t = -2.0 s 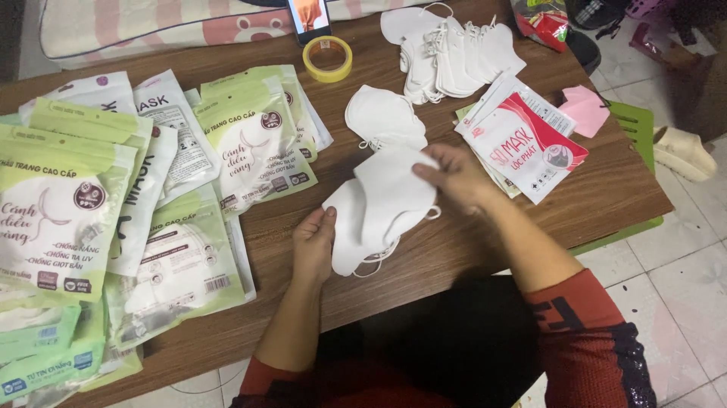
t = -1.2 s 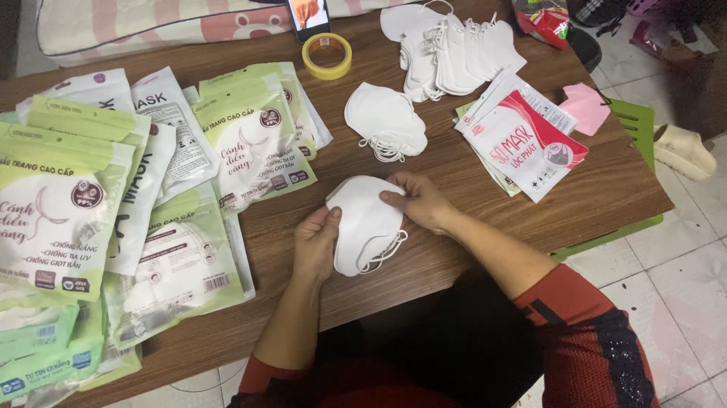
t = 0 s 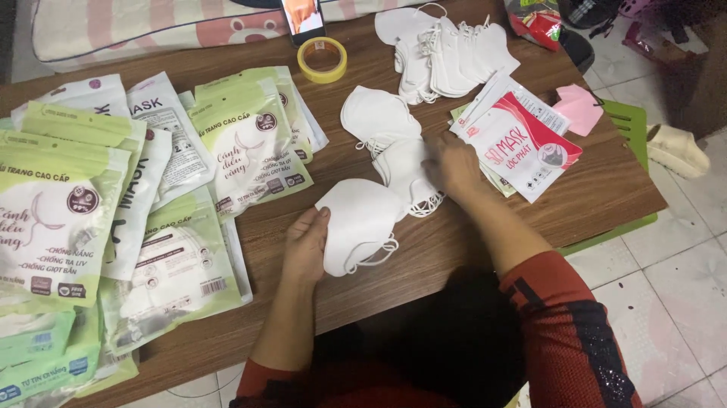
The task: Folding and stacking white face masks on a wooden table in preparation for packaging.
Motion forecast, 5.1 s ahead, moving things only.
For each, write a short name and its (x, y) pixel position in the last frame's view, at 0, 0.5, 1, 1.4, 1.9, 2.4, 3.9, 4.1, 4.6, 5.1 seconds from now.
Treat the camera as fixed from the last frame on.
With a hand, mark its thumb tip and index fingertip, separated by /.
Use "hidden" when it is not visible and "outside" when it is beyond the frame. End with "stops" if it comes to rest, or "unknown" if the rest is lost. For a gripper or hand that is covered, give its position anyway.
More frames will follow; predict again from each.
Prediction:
stack of white face masks: (359, 224) (360, 225) (359, 225) (360, 225) (349, 224) (361, 226) (355, 225) (355, 225) (354, 224) (344, 224)
white face mask: hidden (410, 173) (410, 173) (413, 173) (403, 189) (364, 223) hidden hidden hidden hidden
white face mask: hidden hidden hidden hidden hidden (408, 169) (408, 169) (403, 174) (406, 177) (385, 197)
right hand: (427, 165)/(430, 144) (429, 162)/(429, 151) (428, 164)/(428, 152) (429, 154)/(427, 147) (422, 153)/(425, 145) (373, 191)/(373, 191) (419, 182)/(432, 151) (416, 179)/(432, 146) (423, 169)/(430, 149) (404, 166)/(407, 158)

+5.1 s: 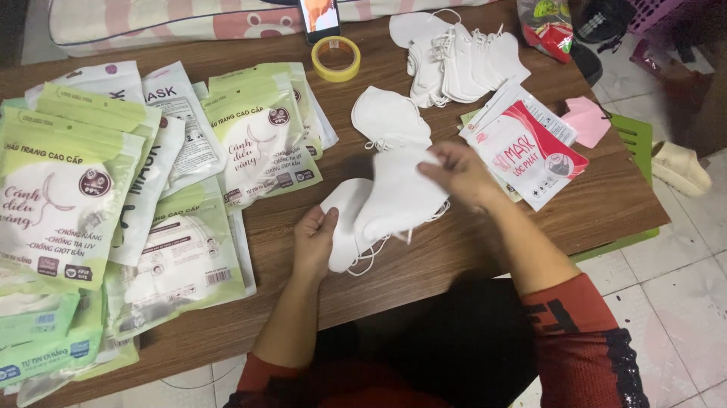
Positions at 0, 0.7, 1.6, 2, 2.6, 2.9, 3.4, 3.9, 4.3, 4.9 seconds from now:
stack of white face masks: (350, 222) (366, 227) (365, 226) (367, 226) (356, 232) (365, 227) stops
white face mask: (400, 195) (369, 225) hidden hidden hidden hidden hidden hidden hidden hidden
white face mask: hidden (417, 172) (417, 172) (413, 182) (390, 206) (370, 224) hidden hidden hidden hidden
right hand: (414, 167)/(417, 159) (378, 200)/(380, 196) (418, 182)/(436, 151) (430, 167)/(435, 156) (415, 174)/(412, 167) (381, 193)/(378, 188) (410, 184)/(427, 148) (430, 164)/(432, 146) (443, 151)/(439, 144) (416, 173)/(433, 145)

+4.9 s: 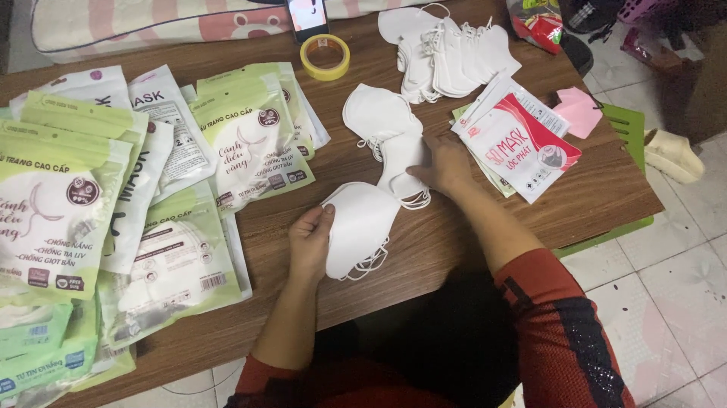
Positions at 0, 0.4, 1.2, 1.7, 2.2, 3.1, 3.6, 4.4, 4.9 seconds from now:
white face mask: (402, 164) (404, 167) (381, 215) (367, 228) hidden hidden hidden hidden hidden
white face mask: hidden hidden hidden (406, 166) (406, 166) (401, 168) (379, 212) (363, 227) hidden
right hand: (410, 170)/(426, 141) (411, 170)/(419, 145) (387, 187)/(387, 182) (369, 199)/(369, 195) (404, 173)/(422, 142) (426, 146)/(428, 139) (392, 179)/(390, 170) (369, 196)/(377, 197) (401, 167)/(410, 142)

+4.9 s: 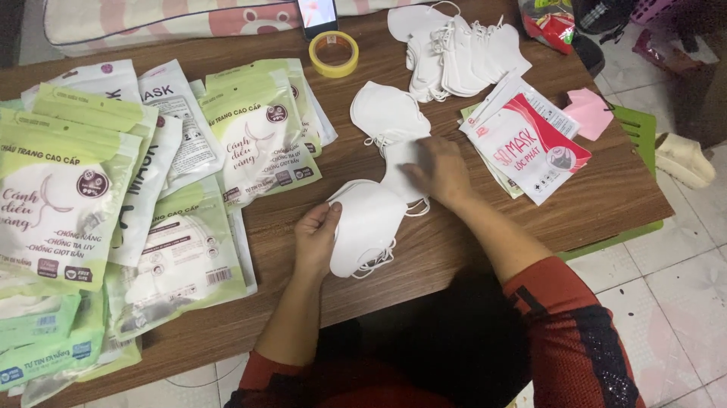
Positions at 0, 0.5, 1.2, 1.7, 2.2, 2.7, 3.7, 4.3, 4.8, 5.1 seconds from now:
white face mask: (407, 171) (407, 170) (423, 142) (370, 222) (367, 226) hidden hidden hidden hidden hidden
white face mask: hidden hidden hidden (409, 161) (409, 161) (409, 161) (411, 168) (411, 169) (421, 147) (413, 192)
right hand: (408, 166)/(417, 141) (415, 173)/(430, 142) (456, 124)/(461, 117) (380, 191)/(382, 188) (377, 192)/(378, 189) (414, 174)/(433, 138) (431, 165)/(439, 138) (429, 163)/(440, 146) (446, 128)/(450, 120) (429, 158)/(427, 148)

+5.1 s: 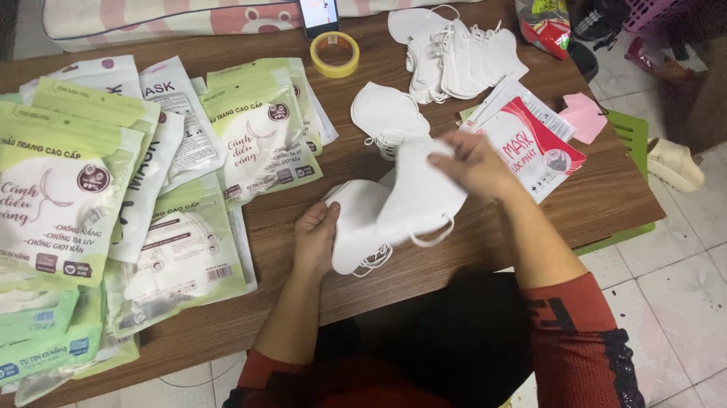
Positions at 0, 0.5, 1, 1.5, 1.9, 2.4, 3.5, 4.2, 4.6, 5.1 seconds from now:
pile of white face masks: (389, 116) (389, 116) (389, 116) (389, 116) (389, 116) (389, 116) (400, 128) (421, 179) (427, 186) (421, 163)
white face mask: (419, 190) (374, 227) (372, 230) hidden hidden hidden hidden hidden hidden hidden
white face mask: (424, 167) (424, 167) (424, 167) (416, 169) (420, 159) (398, 209) (352, 225) hidden hidden hidden
left hand: (337, 204)/(342, 202) (348, 209)/(350, 203) (349, 210)/(352, 203) (336, 207)/(326, 188) (340, 211)/(340, 199) (331, 202)/(338, 197) (341, 203)/(345, 203) stops
right hand: (430, 159)/(428, 149) (372, 202)/(372, 197) (368, 203)/(368, 198) (422, 174)/(437, 142) (439, 145)/(444, 137) (404, 181)/(402, 174) (384, 168)/(393, 148) (412, 174)/(425, 135) (415, 184)/(425, 141) (433, 145)/(440, 125)

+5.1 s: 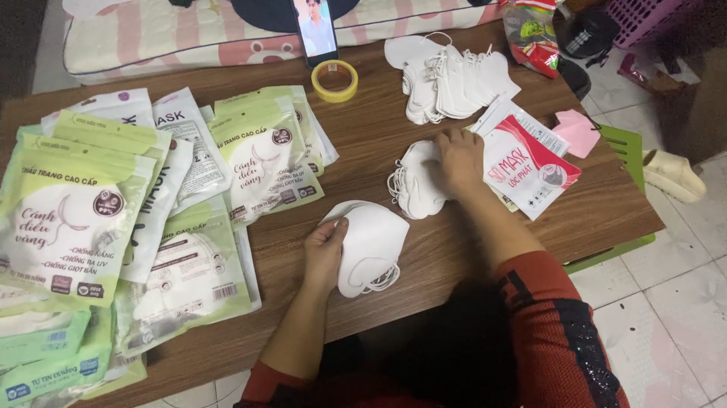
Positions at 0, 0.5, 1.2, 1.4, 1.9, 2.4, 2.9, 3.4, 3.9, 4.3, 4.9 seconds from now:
white face mask: (425, 177) (419, 198) (375, 243) hidden hidden hidden hidden hidden hidden hidden hidden
white face mask: hidden hidden (428, 172) (428, 172) (429, 180) (429, 184) (431, 171) (373, 237) hidden hidden hidden
right hand: (432, 162)/(438, 142) (429, 163)/(430, 161) (386, 205)/(388, 204) (420, 169)/(416, 161) (417, 180)/(430, 132) (416, 186)/(428, 143) (449, 145)/(450, 134) (387, 203)/(392, 200) (399, 183)/(401, 177) (433, 183)/(448, 154) (428, 185)/(450, 153)

